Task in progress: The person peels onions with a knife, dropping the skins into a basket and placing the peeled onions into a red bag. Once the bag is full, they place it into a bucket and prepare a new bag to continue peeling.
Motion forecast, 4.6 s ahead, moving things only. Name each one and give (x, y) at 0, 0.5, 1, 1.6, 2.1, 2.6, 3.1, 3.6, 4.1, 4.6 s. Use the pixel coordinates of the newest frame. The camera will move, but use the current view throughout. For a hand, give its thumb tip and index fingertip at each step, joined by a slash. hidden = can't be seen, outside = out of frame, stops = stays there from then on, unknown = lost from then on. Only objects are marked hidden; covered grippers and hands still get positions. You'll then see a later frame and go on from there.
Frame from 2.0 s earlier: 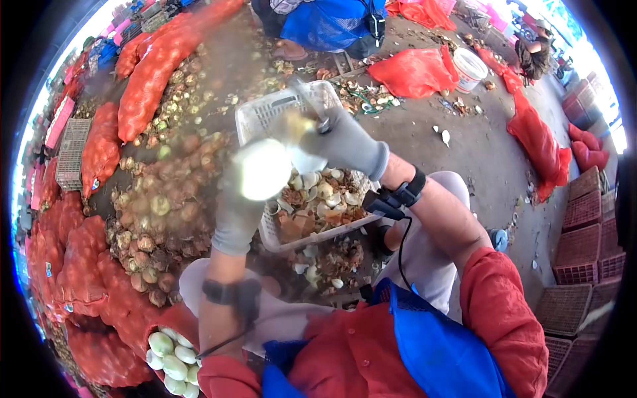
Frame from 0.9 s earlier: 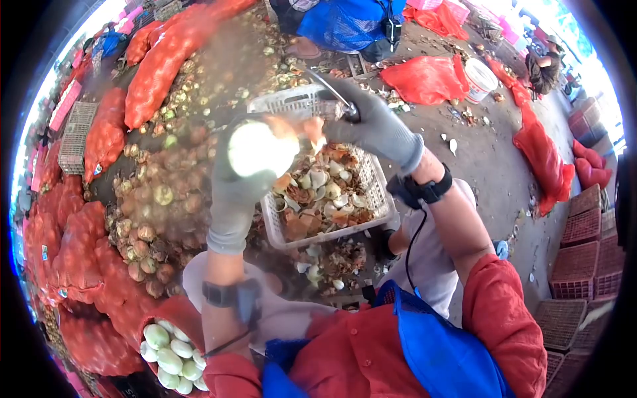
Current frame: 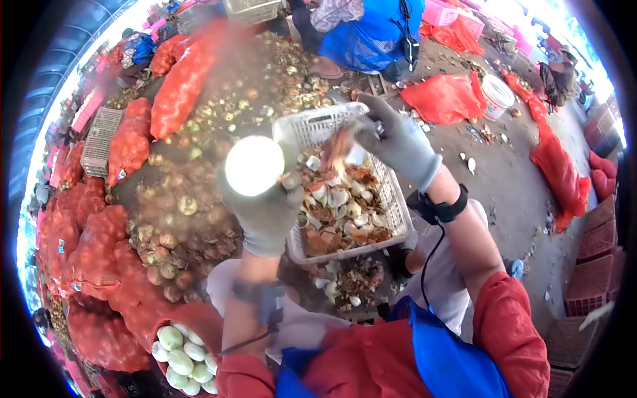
curved peeling knife: (370, 123) (316, 190) (350, 147) (310, 184) (302, 194) (258, 158) (250, 170) (239, 147) (337, 163) (324, 187)
onion: (255, 165) (271, 181) (169, 174) (144, 374) (169, 345) hidden hidden hidden hidden hidden
onion: hidden hidden hidden hidden hidden hidden (230, 264) (223, 179) (292, 172) (294, 184)
left hand: (226, 166)/(271, 145) (303, 180)/(248, 155) (170, 186)/(168, 160) (140, 371)/(133, 365) (181, 343)/(157, 333) (228, 272)/(222, 265) (228, 263)/(235, 259) (188, 174)/(226, 147) (319, 170)/(292, 145) (300, 176)/(302, 162)
right hand: (360, 131)/(361, 99) (320, 199)/(313, 143) (347, 148)/(346, 133) (306, 189)/(297, 161) (306, 203)/(301, 176) (266, 164)/(261, 156) (251, 176)/(250, 167) (227, 184)/(223, 135) (339, 176)/(333, 187) (317, 200)/(319, 206)

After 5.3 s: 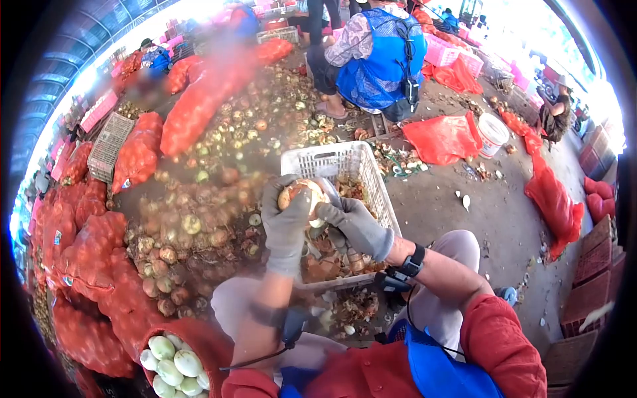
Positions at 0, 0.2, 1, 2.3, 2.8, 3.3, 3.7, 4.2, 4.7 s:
curved peeling knife: (332, 196) (346, 179) (336, 129) (331, 211) (346, 190) (327, 225) (318, 204) (313, 200) (335, 165)
onion: (302, 200) (307, 193) (309, 196) (300, 211) (306, 214) (278, 195) (289, 201) (295, 201) (294, 196)
left hand: (295, 188)/(291, 175) (272, 193)/(298, 169) (319, 209)/(300, 178) (317, 220)/(296, 191) (321, 225)/(303, 183) (273, 202)/(273, 171) (293, 215)/(288, 179) (264, 203)/(292, 174) (313, 209)/(293, 184)
right hand: (322, 196)/(318, 218) (335, 187)/(331, 206) (322, 153)/(329, 175) (349, 212)/(347, 206) (355, 199)/(356, 196) (344, 243)/(337, 245) (322, 214)/(316, 173) (325, 206)/(302, 182) (356, 170)/(334, 163)

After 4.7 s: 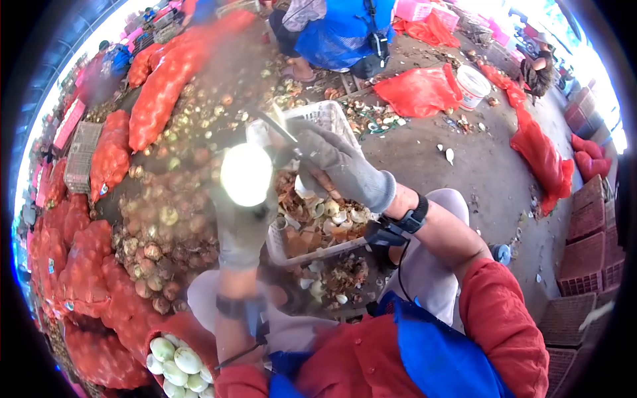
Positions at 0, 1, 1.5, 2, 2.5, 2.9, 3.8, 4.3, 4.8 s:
curved peeling knife: (282, 132) (260, 171) (266, 188) (282, 187) (294, 161) (285, 170) (306, 129) (269, 160) (291, 182)
onion: (246, 174) (247, 174) (260, 179) (262, 185) (265, 175) (257, 172) (252, 173) (264, 181) (282, 187)
left hand: (268, 185)/(244, 160) (233, 186)/(242, 144) (265, 198)/(262, 156) (281, 202)/(259, 153) (271, 205)/(252, 142) (276, 180)/(249, 151) (230, 191)/(241, 154) (245, 180)/(265, 149) (290, 201)/(264, 150)
right hand: (305, 134)/(283, 129) (285, 186)/(271, 137) (294, 197)/(273, 152) (306, 187)/(283, 143) (301, 172)/(282, 137) (300, 192)/(290, 138) (317, 140)/(310, 114) (292, 174)/(277, 140) (307, 189)/(287, 155)

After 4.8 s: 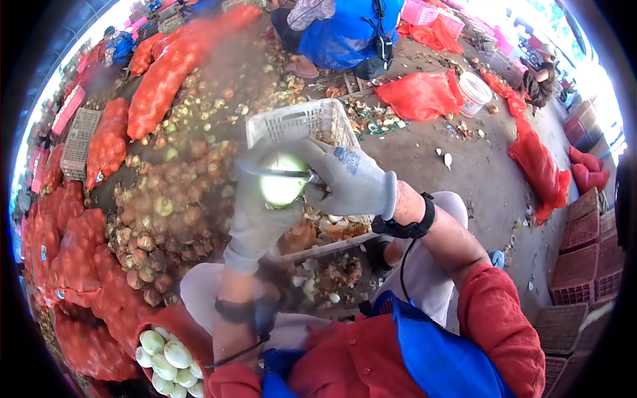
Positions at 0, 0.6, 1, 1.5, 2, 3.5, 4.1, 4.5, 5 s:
curved peeling knife: (292, 174) (358, 75) (304, 141) (283, 153) (305, 155) (338, 107) (301, 157) (301, 163) (293, 172)
onion: (282, 179) (189, 174) (130, 327) hidden hidden hidden hidden hidden hidden
onion: hidden hidden hidden hidden hidden (305, 127) (261, 152) (269, 157) (258, 152)
left hand: (289, 193)/(266, 141) (189, 212)/(177, 148) (136, 327)/(111, 319) (183, 394)/outside (187, 252)/(176, 249) (296, 130)/(303, 113) (255, 150)/(262, 129) (266, 155)/(268, 131) (265, 141)/(250, 118)
right hand: (307, 182)/(289, 146) (350, 130)/(335, 118) (304, 158)/(298, 144) (279, 173)/(275, 159) (307, 173)/(301, 159) (323, 159)/(318, 131) (313, 177)/(302, 173) (306, 177)/(305, 173) (288, 171)/(276, 192)

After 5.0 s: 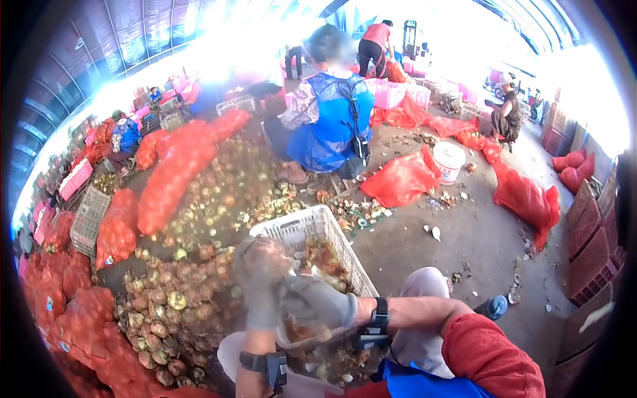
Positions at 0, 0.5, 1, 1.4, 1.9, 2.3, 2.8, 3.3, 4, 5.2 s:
curved peeling knife: (294, 274) (290, 254) (315, 232) (314, 219) (304, 276) (305, 287) (314, 272) (323, 256) (320, 263) (288, 269)
onion: (267, 261) (267, 261) (283, 256) (285, 258) (287, 271) (295, 278) (296, 286) (279, 269) (288, 271) (285, 257)
left hand: (271, 253)/(258, 236) (272, 258)/(253, 240) (290, 274)/(273, 237) (274, 262)/(277, 252) (287, 278)/(289, 261) (301, 291)/(285, 258) (299, 292)/(292, 267) (277, 282)/(278, 262) (269, 284)/(284, 257) (292, 270)/(298, 255)
right hand: (290, 273)/(282, 289) (287, 259)/(284, 266) (310, 248)/(313, 249) (313, 231)/(311, 250) (320, 275)/(313, 269) (323, 275)/(319, 267) (327, 270)/(322, 264) (327, 274)/(329, 276) (327, 286)/(319, 284) (311, 280)/(305, 247)

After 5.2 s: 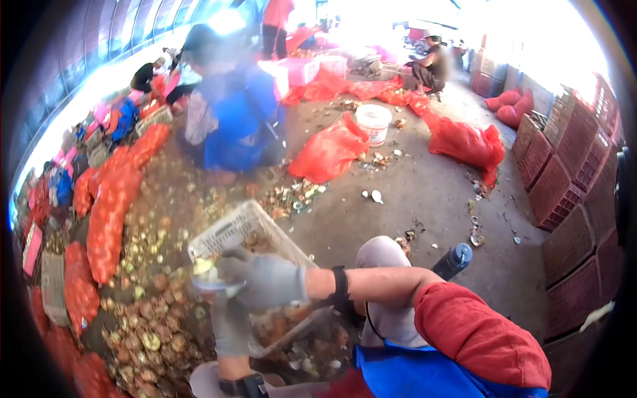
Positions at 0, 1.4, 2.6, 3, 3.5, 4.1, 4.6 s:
curved peeling knife: (216, 286) (245, 256) (240, 265) (232, 285) (247, 289) (240, 280) (251, 294)
onion: (211, 274) (219, 278) (235, 288) (240, 289) (250, 293) (227, 286) (232, 287)
left hand: (221, 286)/(224, 267) (225, 283)/(217, 265) (220, 288)/(230, 268) (227, 292)/(236, 275) (245, 295)/(246, 278) (228, 300)/(227, 267) (254, 294)/(223, 267)
right hand: (243, 290)/(225, 258) (239, 266)/(231, 248) (244, 285)/(225, 257) (253, 310)/(227, 280) (259, 306)/(236, 283) (245, 301)/(215, 264) (265, 286)/(257, 279)

